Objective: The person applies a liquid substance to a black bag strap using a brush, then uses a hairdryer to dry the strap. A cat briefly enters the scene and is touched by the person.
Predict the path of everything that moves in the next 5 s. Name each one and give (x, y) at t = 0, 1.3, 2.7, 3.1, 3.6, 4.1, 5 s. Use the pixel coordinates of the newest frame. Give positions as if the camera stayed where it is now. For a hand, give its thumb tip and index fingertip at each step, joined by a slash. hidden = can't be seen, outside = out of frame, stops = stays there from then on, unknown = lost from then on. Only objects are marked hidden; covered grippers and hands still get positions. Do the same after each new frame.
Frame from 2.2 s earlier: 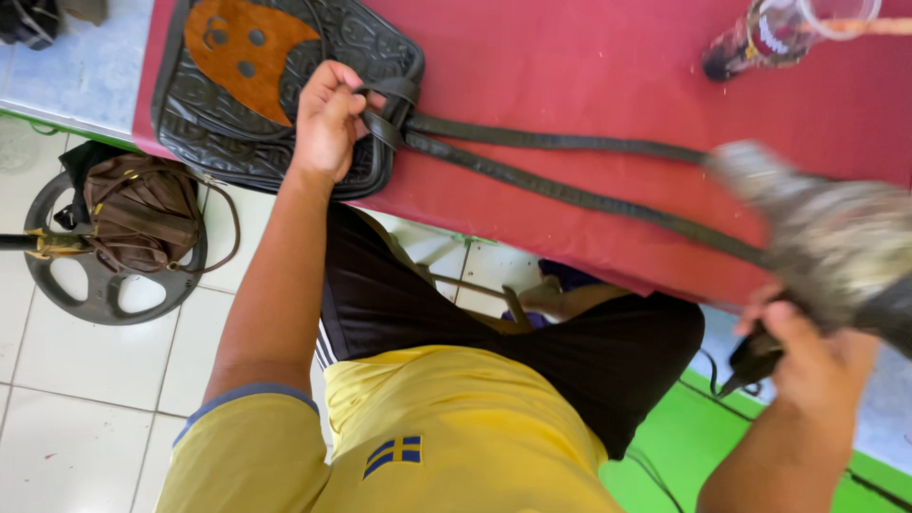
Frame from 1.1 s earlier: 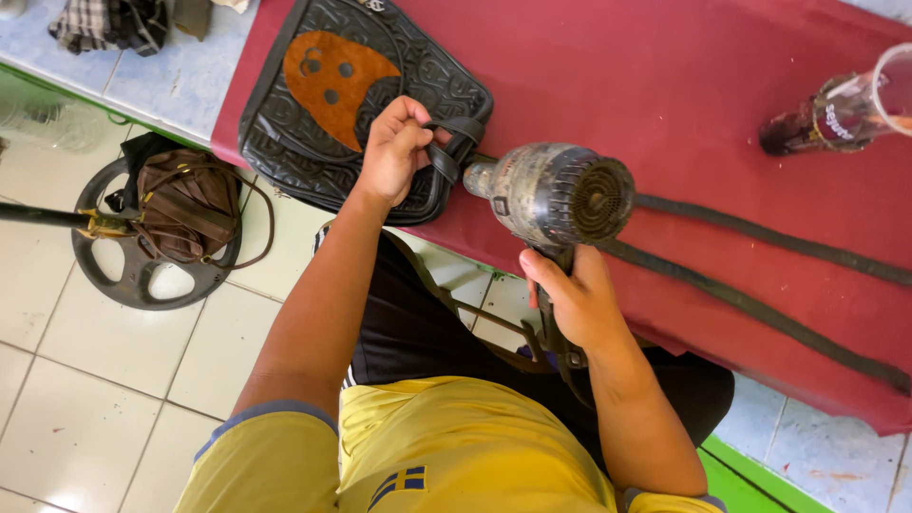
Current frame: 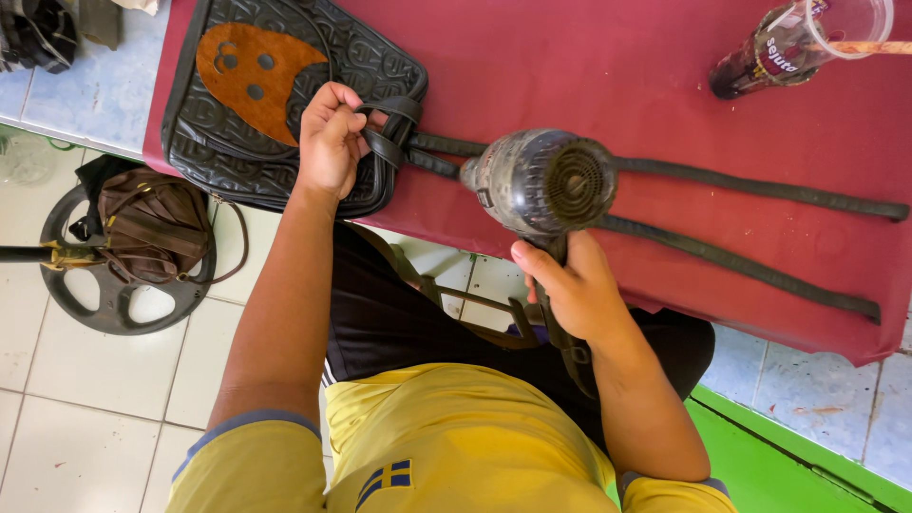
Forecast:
worn gray and black hair dryer: (543, 188) (518, 182) (611, 205) (686, 225) (715, 234) (612, 191) (647, 219)
right hand: (516, 245)/(529, 273) (497, 235)/(513, 278) (593, 260)/(599, 277) (662, 276)/(655, 296) (687, 279)/(678, 296) (597, 242)/(606, 261) (631, 266)/(627, 277)

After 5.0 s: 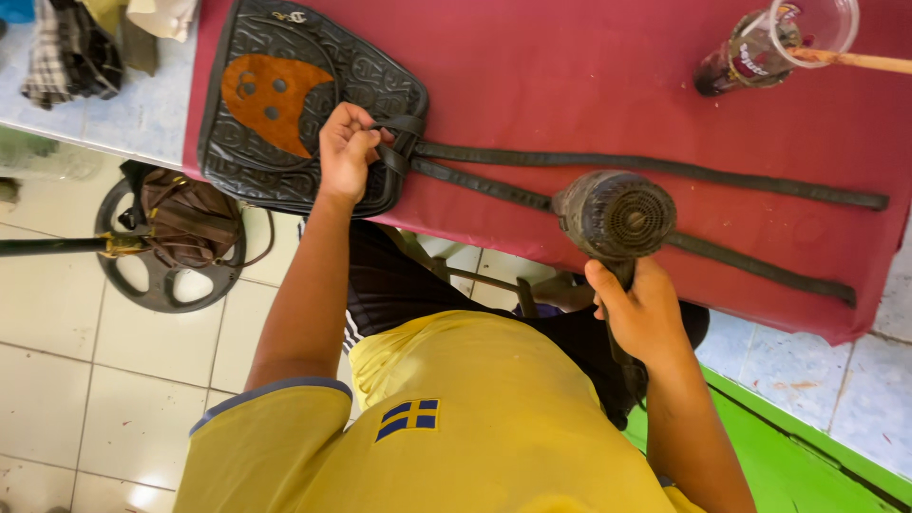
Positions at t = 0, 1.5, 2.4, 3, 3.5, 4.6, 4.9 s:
worn gray and black hair dryer: (614, 219) (765, 247) (531, 166) (493, 161) (492, 160) (488, 167) (489, 175)
right hand: (598, 262)/(598, 269) (739, 278)/(724, 285) (527, 214)/(532, 234) (492, 210)/(489, 215) (489, 208)/(487, 212) (480, 213)/(487, 240) (481, 218)/(490, 250)

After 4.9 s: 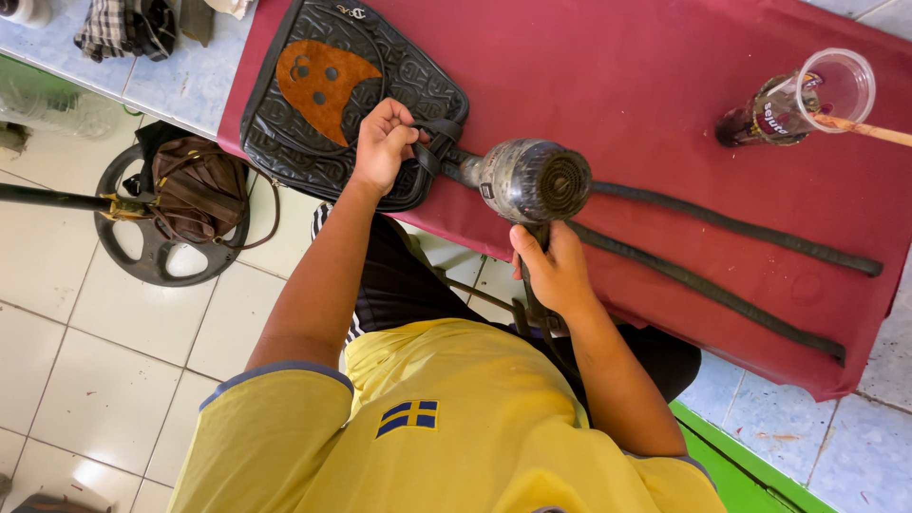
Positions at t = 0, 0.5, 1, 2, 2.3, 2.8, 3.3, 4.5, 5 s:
worn gray and black hair dryer: (527, 185) (539, 194) (547, 200) (539, 185) (530, 172) (601, 170) (637, 180) (518, 166) (547, 200)
right hand: (514, 224)/(517, 257) (523, 233)/(526, 270) (530, 244)/(538, 276) (524, 228)/(527, 261) (519, 216)/(524, 229) (586, 213)/(583, 223) (616, 221)/(616, 239) (503, 211)/(510, 223) (533, 243)/(542, 265)

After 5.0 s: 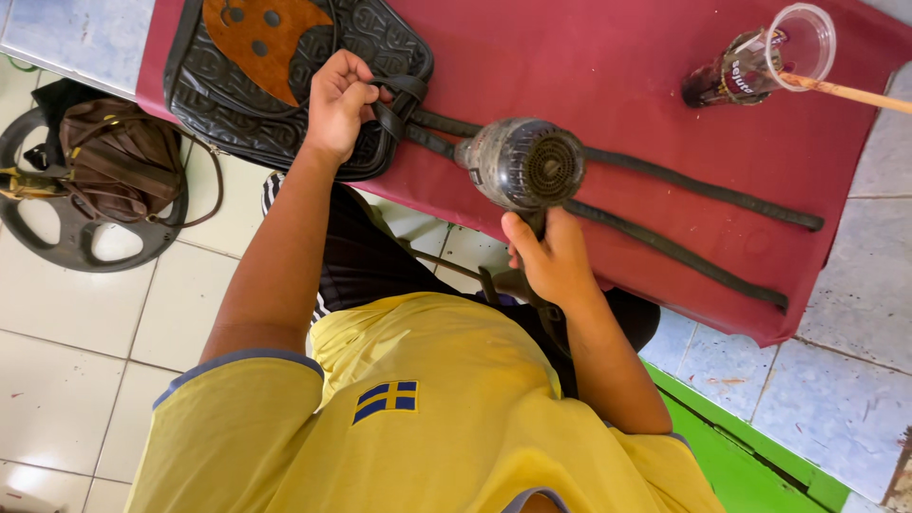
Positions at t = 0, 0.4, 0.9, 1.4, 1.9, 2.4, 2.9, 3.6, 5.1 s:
worn gray and black hair dryer: (523, 168) (585, 184) (647, 211) (709, 234) (666, 221) (557, 159) (488, 128) (490, 124) (498, 119)
right hand: (509, 214)/(518, 237) (569, 230)/(573, 243) (628, 250)/(627, 269) (684, 270)/(674, 286) (645, 259)/(634, 268) (545, 207)/(547, 221) (480, 178)/(487, 194) (483, 174)/(489, 190) (489, 167)/(492, 184)

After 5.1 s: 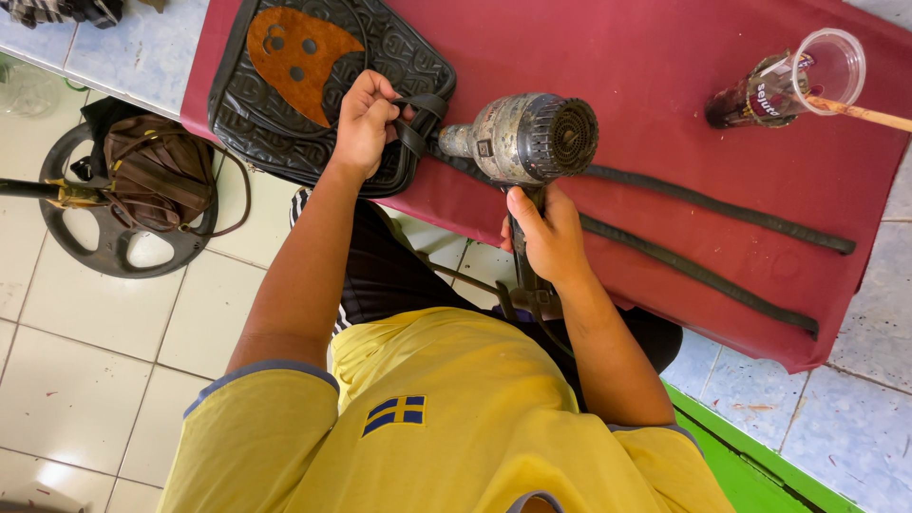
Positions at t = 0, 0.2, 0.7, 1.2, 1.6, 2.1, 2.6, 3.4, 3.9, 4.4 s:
worn gray and black hair dryer: (522, 143) (521, 142) (543, 142) (629, 156) (637, 162) (560, 168) (687, 229) (751, 119) (738, 252) (907, 179)
right hand: (513, 189)/(514, 205) (511, 189)/(515, 206) (525, 189)/(529, 206) (601, 197)/(600, 213) (608, 201)/(605, 218) (529, 215)/(536, 233) (644, 270)/(638, 286) (699, 169)/(724, 180) (690, 303)/(731, 267) (830, 206)/(871, 213)

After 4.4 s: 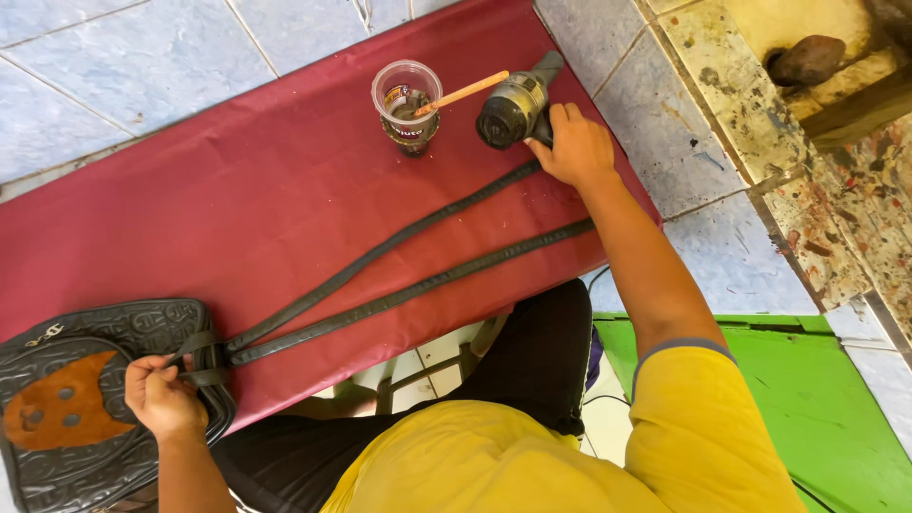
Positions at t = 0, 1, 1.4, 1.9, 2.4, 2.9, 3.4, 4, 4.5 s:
worn gray and black hair dryer: (519, 107) (502, 121) (502, 121) (502, 121) (502, 121) (502, 121) (518, 104) (634, 153) (588, 154)
left hand: (173, 377)/(161, 367) (233, 351)/(217, 350) (205, 367)/(199, 369) (198, 373)/(195, 374) (198, 372)/(196, 373) (198, 373)/(194, 373) (195, 369)/(195, 370) (204, 376)/(199, 373) (203, 375)/(200, 374)
right hand: (527, 142)/(555, 123) (515, 259)/(529, 242) (533, 203)/(572, 185) (516, 206)/(546, 183) (586, 222)/(578, 208) (502, 325)/(498, 329) (535, 137)/(557, 118) (624, 197)/(628, 213) (583, 195)/(595, 215)

